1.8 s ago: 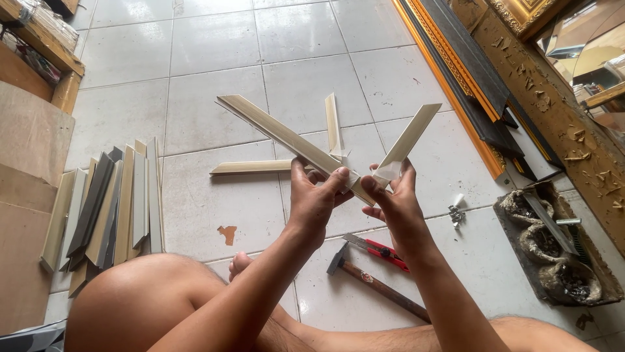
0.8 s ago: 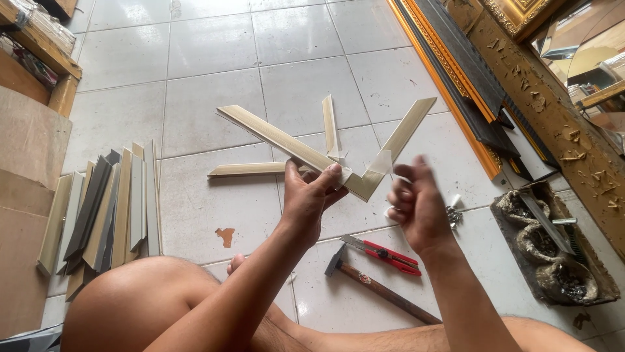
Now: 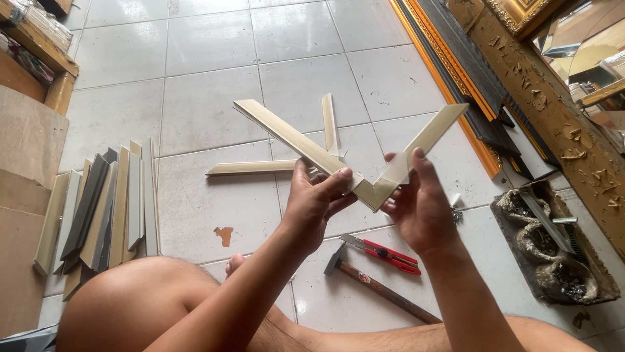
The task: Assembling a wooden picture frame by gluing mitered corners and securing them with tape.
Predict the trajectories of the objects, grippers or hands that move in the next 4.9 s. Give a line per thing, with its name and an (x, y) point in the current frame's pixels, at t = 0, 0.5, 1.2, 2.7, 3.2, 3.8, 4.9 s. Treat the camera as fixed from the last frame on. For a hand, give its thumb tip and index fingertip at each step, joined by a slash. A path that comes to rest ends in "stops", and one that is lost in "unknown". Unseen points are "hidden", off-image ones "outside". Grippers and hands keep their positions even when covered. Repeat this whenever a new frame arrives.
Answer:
L-shaped beige frame half: (307, 150) (300, 137) (297, 142) (307, 168) stops
small white glue bottle: hidden hidden hidden (396, 208) (392, 188) (387, 192) (405, 176)
left hand: (349, 167)/(323, 154) (345, 167)/(328, 150) (346, 178)/(331, 149) (292, 162)/(299, 161) stops
right hand: (422, 149)/(390, 152) (445, 142)/(411, 152) (469, 147)/(428, 156) (383, 210)/(388, 194) (380, 192)/(386, 193) (376, 196)/(378, 188) (388, 174)/(389, 173)

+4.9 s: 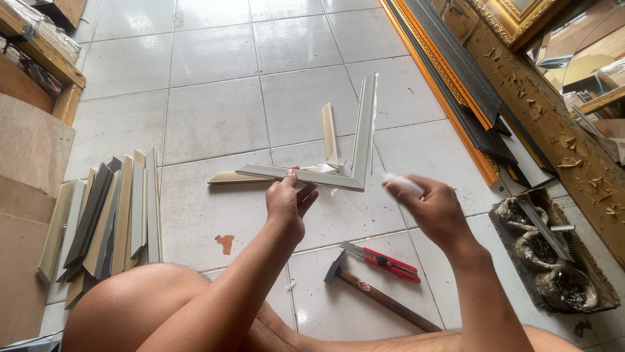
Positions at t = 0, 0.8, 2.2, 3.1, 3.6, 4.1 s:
L-shaped beige frame half: (306, 177) (306, 178) (330, 165) (315, 171) (339, 186) (348, 184)
L-shaped beige frame half: (257, 179) (257, 179) (257, 179) (257, 179) (257, 179) (255, 195)
small white glue bottle: (403, 185) (419, 207) stops
left hand: (291, 170)/(297, 168) (292, 172)/(299, 169) (343, 167)/(333, 155) (317, 168)/(315, 170) (362, 205)/(353, 183) (304, 194)/(284, 183)
right hand: (386, 184)/(387, 182) (437, 206)/(442, 179) (350, 196)/(363, 174) (410, 177)/(380, 169) (384, 178)/(373, 187) (390, 183)/(382, 190)

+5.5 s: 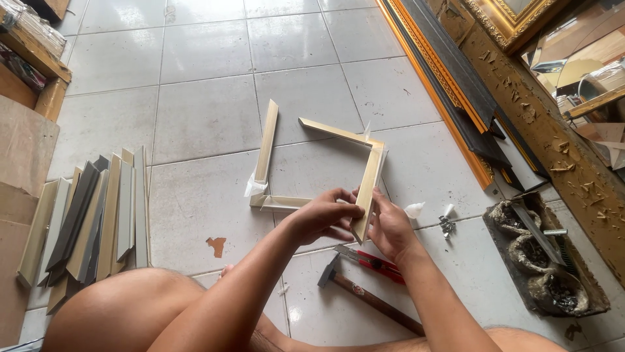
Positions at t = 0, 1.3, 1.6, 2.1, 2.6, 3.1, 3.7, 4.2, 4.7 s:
L-shaped beige frame half: (369, 183) (361, 165) (364, 159) (365, 158) (365, 158) (365, 158) (364, 158) (364, 160) (368, 154)
L-shaped beige frame half: (303, 203) (303, 203) (305, 204) (307, 201) (306, 200) (306, 201) (304, 198) (286, 193) (274, 181)
left hand: (363, 213)/(357, 206) (343, 178)/(345, 184) (320, 215)/(335, 191) (315, 210)/(334, 205) (352, 215)/(349, 208) (332, 192)/(328, 194) (336, 211)/(341, 195) (316, 207)/(319, 203) (338, 222)/(349, 199)
right hand: (375, 188)/(359, 190) (356, 189)/(363, 193) (359, 203)/(362, 202) (368, 200)/(356, 201) (362, 197)/(352, 198) (353, 201)/(349, 197) (343, 207)/(346, 192) (370, 200)/(382, 228) (366, 204)/(373, 210)

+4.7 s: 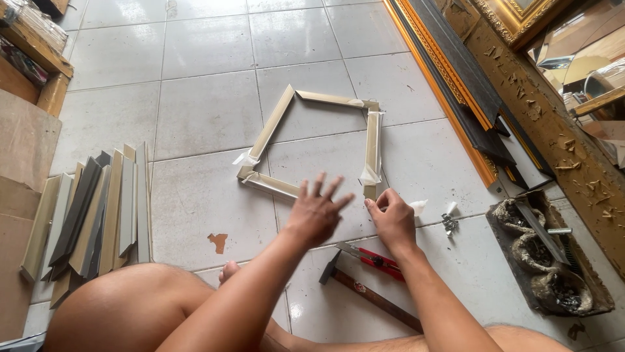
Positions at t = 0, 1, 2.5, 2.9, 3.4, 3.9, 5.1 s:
L-shaped beige frame half: (372, 151) (373, 149) (365, 151) (355, 151) (370, 149) (372, 149) (366, 158)
L-shaped beige frame half: (284, 189) (284, 189) (284, 189) (284, 189) (275, 175) (283, 177) (307, 199)
left hand: (341, 219)/(352, 196) (371, 258)/(376, 238) (351, 175)/(367, 199) (349, 185)/(352, 190) (302, 206)/(311, 188) (353, 223)/(345, 199) (338, 216)/(341, 206)
right hand: (370, 201)/(376, 207) (372, 197)/(376, 195) (354, 197)/(373, 212) (345, 223)/(363, 234) (374, 190)/(369, 202) (370, 192)/(367, 196) (361, 203)/(361, 213)

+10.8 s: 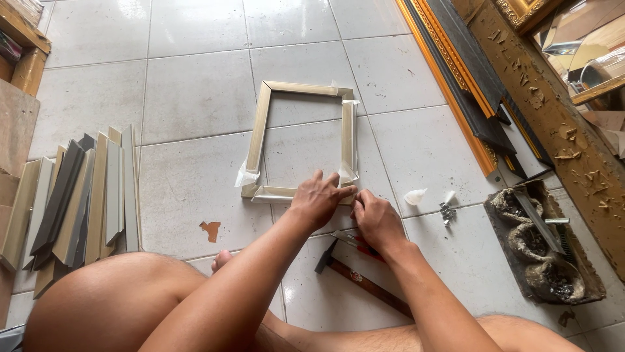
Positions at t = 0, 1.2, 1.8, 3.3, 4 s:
small white glue bottle: (414, 197) (414, 197) (414, 197) (370, 204) (364, 213)
right hand: (357, 204)/(356, 204) (355, 212)/(352, 209) (361, 211)/(356, 200) (368, 212)/(373, 204) (366, 219)/(370, 215)

